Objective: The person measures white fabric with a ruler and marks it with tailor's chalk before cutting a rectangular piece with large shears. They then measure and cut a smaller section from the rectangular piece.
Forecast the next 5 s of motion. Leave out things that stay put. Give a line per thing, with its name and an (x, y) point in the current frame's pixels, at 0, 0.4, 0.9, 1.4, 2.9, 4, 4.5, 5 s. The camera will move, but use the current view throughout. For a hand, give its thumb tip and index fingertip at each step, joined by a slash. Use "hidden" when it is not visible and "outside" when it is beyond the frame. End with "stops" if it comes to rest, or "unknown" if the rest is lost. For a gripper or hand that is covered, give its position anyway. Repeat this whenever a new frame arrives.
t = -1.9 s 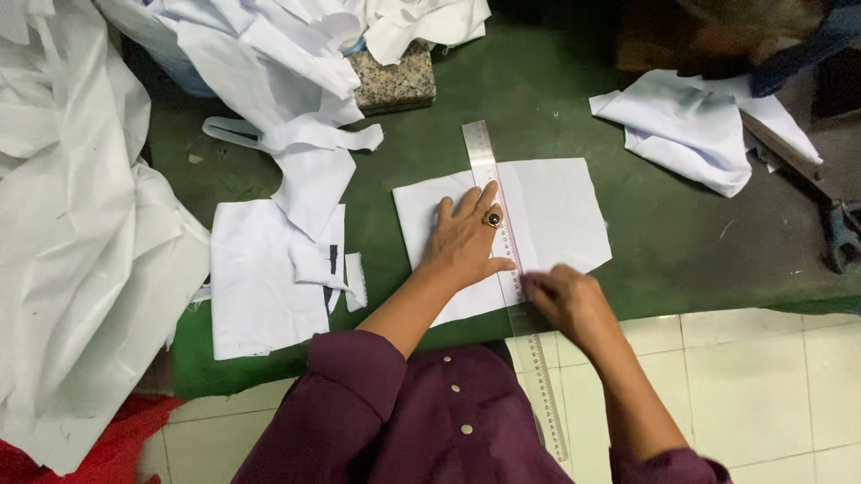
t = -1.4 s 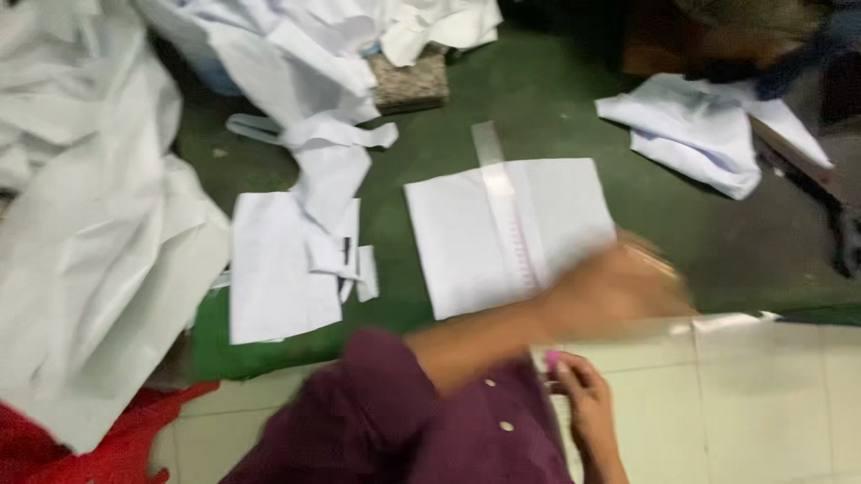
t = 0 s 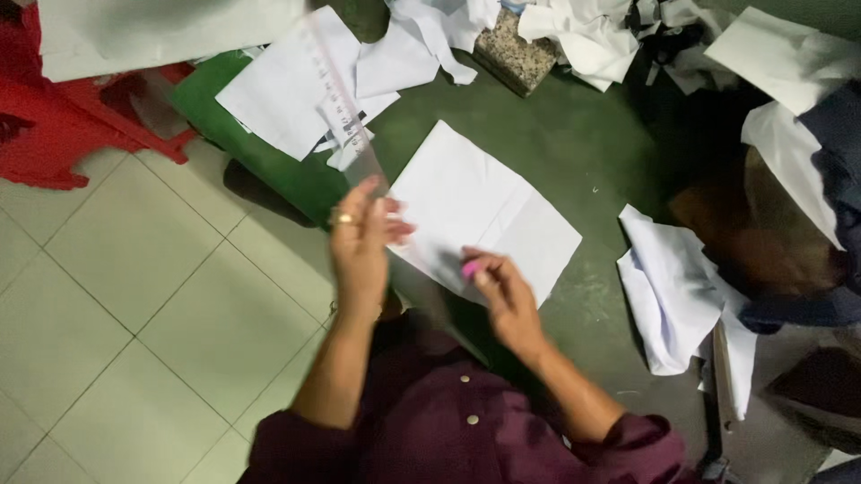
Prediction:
clear plastic ruler with pink markings: (366, 168) (409, 304) (417, 304) (423, 302) (398, 296) (406, 315) stops
pink tailor's chalk: (471, 269) (498, 229) (502, 228) (486, 258) hidden (473, 278) (512, 198) (498, 261)
left hand: (382, 208)/(380, 188) (412, 314)/(405, 289) (427, 307)/(418, 281) (428, 307)/(419, 284) (405, 297)/(394, 276) (410, 326)/(401, 301) stops
right hand: (477, 271)/(471, 269) (498, 231)/(501, 226) (503, 232)/(506, 227) (489, 262)/(490, 251) (487, 240)/(486, 239) (477, 283)/(482, 279) (519, 204)/(520, 197) (494, 267)/(493, 260)

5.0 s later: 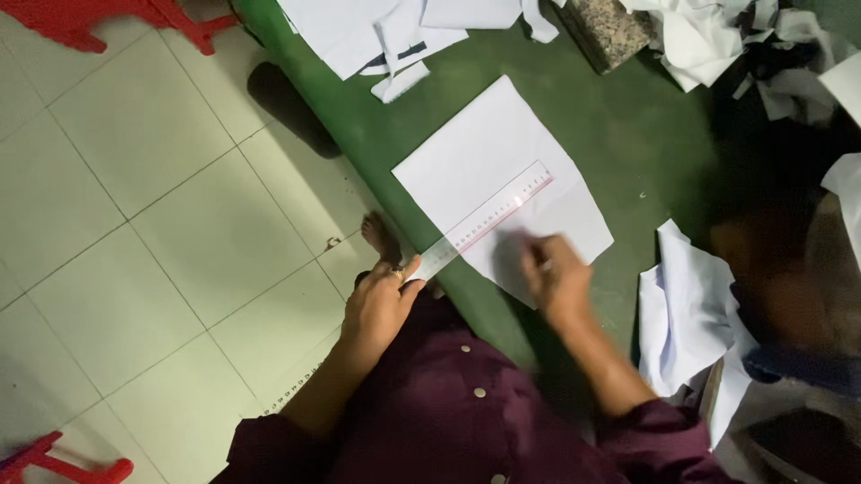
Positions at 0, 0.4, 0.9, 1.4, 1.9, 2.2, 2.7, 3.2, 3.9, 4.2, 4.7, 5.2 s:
clear plastic ruler with pink markings: (413, 273) (416, 270) (359, 174) (412, 177) (410, 176) (418, 186) (471, 115) (471, 115) (432, 140) (428, 139) (529, 267) (651, 368)
pink tailor's chalk: (529, 242) (481, 240) (597, 212) (501, 247) (460, 217) (554, 259) (573, 176) (549, 184) (516, 196) (556, 260) (619, 358) (621, 359)
left hand: (421, 285)/(416, 258) (419, 284)/(416, 258) (357, 187)/(347, 159) (455, 220)/(441, 218) (453, 216)/(435, 216) (460, 204)/(443, 205) (523, 137)/(505, 140) (522, 138)/(504, 141) (481, 164)/(460, 168) (482, 167)/(461, 169) (542, 242)/(520, 235) (438, 110)/(440, 84)
right hand: (522, 247)/(524, 239) (486, 254)/(488, 249) (588, 225)/(596, 228) (506, 261)/(506, 247) (470, 237)/(465, 220) (550, 270)/(552, 260) (579, 186)/(577, 172) (583, 201)/(575, 195) (524, 207)/(520, 194) (530, 218)/(529, 215) (618, 351)/(619, 343) (623, 393)/(669, 378)

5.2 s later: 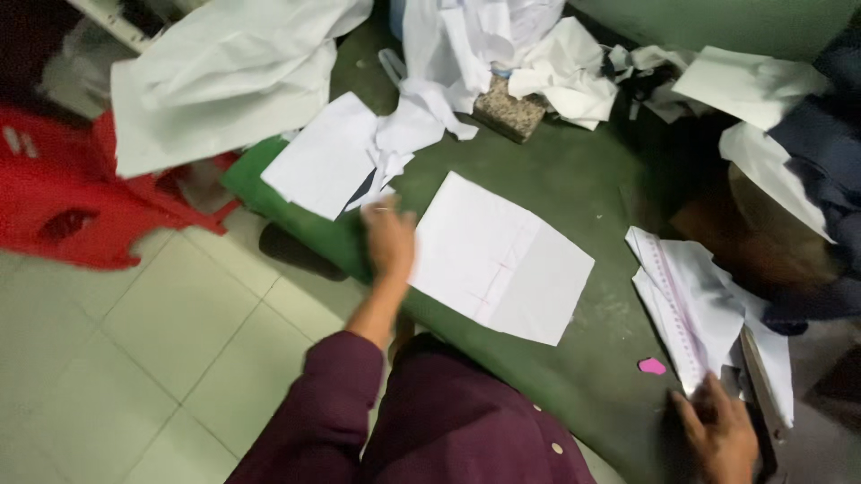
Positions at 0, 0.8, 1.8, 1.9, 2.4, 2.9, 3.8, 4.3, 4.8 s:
clear plastic ruler with pink markings: (697, 376) (697, 376) (697, 376) (697, 376) (697, 376) (689, 366) outside outside (713, 433)
rectangular white fabric piece: (498, 261) (493, 263) (468, 237) (459, 231) (346, 164) (342, 172) stops
large irregular white fabric offcut: (693, 302) (693, 302) (693, 302) (693, 302) (693, 302) (693, 302) (685, 259) (560, 259) (563, 279)
small white fabric scrap with thin strips: (413, 124) (478, 94) (517, 106) stops
left hand: (407, 221)/(402, 203) (531, 105)/(537, 81) (438, 251)/(445, 246) (435, 264)/(439, 258) (314, 152)/(309, 136) (576, 292)/(570, 293) (623, 186)/(628, 183) (479, 241)/(472, 235) (568, 279)/(544, 293)
right hand: (675, 401)/(708, 370) (550, 303)/(571, 317) (470, 239)/(469, 256) (463, 237)/(459, 247) (349, 204)/(350, 217) (655, 368)/(711, 379) outside (709, 483)/outside (520, 340)/(550, 245)

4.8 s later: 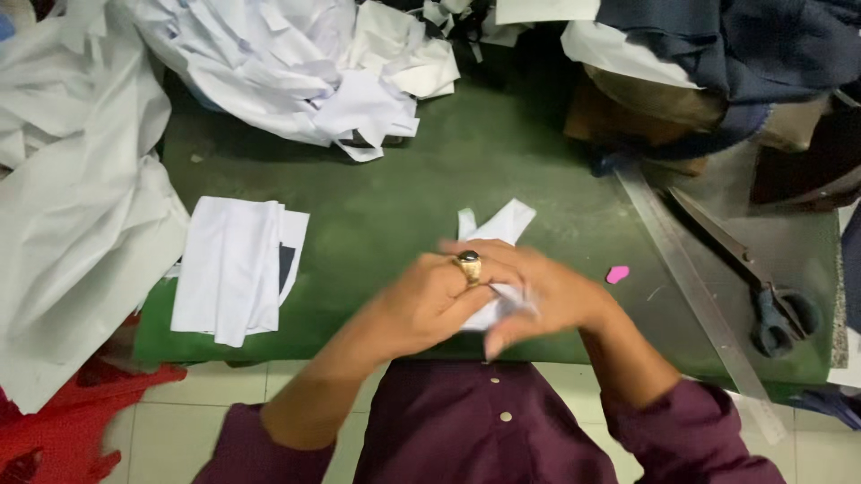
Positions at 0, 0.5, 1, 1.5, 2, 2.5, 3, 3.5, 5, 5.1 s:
large irregular white fabric offcut: (495, 269) (433, 245) (426, 226) (433, 237) (435, 253) (345, 86) (429, 211) (420, 219) (430, 218) (429, 223)
left hand: (497, 279)/(484, 304) (380, 175)/(378, 153) (344, 262)/(326, 254) (322, 262)/(328, 266) (342, 297)/(318, 322) (132, 119)/(97, 89) (347, 279)/(331, 276) (329, 350)/(311, 363) (330, 391)/(334, 383) (327, 393)/(331, 389)
right hand: (490, 358)/(464, 249) (538, 274)/(548, 270) (529, 257)/(551, 241) (603, 207)/(598, 226) (555, 263)/(561, 267) (600, 107)/(596, 86) (571, 227)/(581, 227) (585, 248)/(593, 255) (590, 254)/(594, 264) (590, 253)/(597, 267)

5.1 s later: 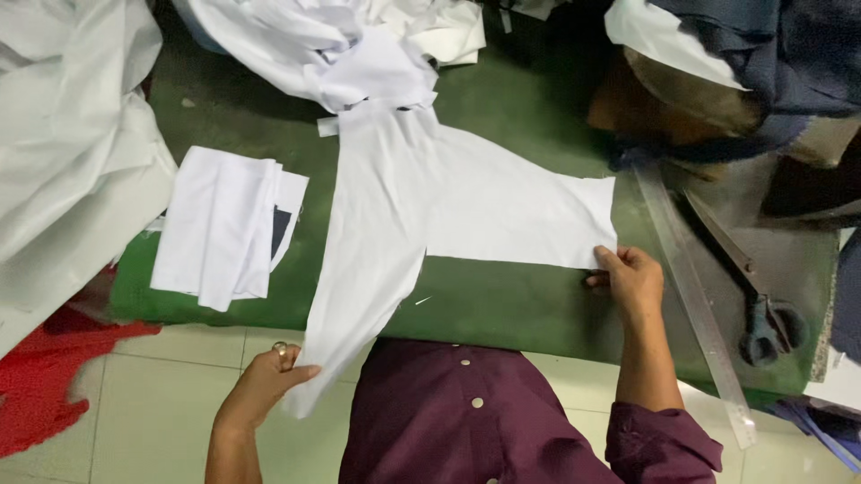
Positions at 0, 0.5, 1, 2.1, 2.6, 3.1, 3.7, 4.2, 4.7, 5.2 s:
large irregular white fabric offcut: (437, 202) (433, 205) (443, 203) (445, 194) (431, 201) (417, 201) (420, 193) stops
left hand: (317, 367)/(321, 363) (309, 367)/(313, 364) (333, 291)/(314, 269) (501, 259)/(490, 224) (501, 194)/(499, 198) (494, 189)/(484, 191) (482, 197)/(475, 200) (481, 212)/(469, 209) (512, 241)/(509, 194) (500, 239)/(509, 206)
right hand: (598, 249)/(604, 263) (600, 253)/(602, 261) (617, 259)/(620, 267) (716, 297)/(725, 288) (573, 229)/(581, 230) (497, 248)/(492, 232) (535, 247)/(542, 247) (515, 229)/(534, 196) (644, 246)/(667, 222) (764, 353)/(773, 314)

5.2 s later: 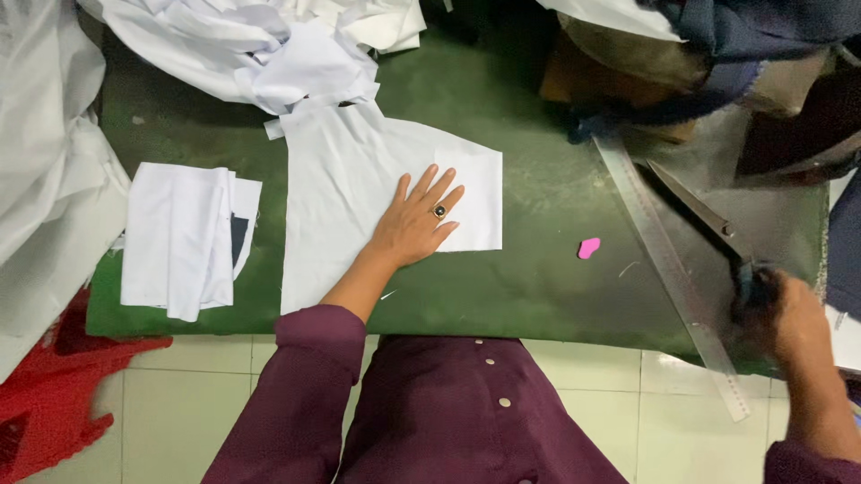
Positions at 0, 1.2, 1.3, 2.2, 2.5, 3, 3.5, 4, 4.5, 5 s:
large shears with blue handles: (739, 250) (518, 368) (516, 365) (516, 374) (508, 376) (491, 297) (494, 288) (507, 270) (424, 329) (420, 296)
left hand: (455, 224)/(460, 189) (481, 241)/(490, 196) (480, 241)/(490, 196) (482, 242)/(493, 197) (483, 240)/(493, 195) (480, 243)/(488, 195) (479, 241)/(487, 193) (475, 235)/(483, 189) (408, 253)/(413, 225) (406, 242)/(410, 247)
right hand: (750, 316)/(758, 275) (522, 440)/(502, 391) (519, 435)/(499, 386) (515, 450)/(493, 421) (504, 449)/(500, 439) (497, 370)/(468, 322) (498, 353)/(477, 321) (495, 328)/(488, 314) (412, 399)/(409, 382) (407, 365)/(409, 351)

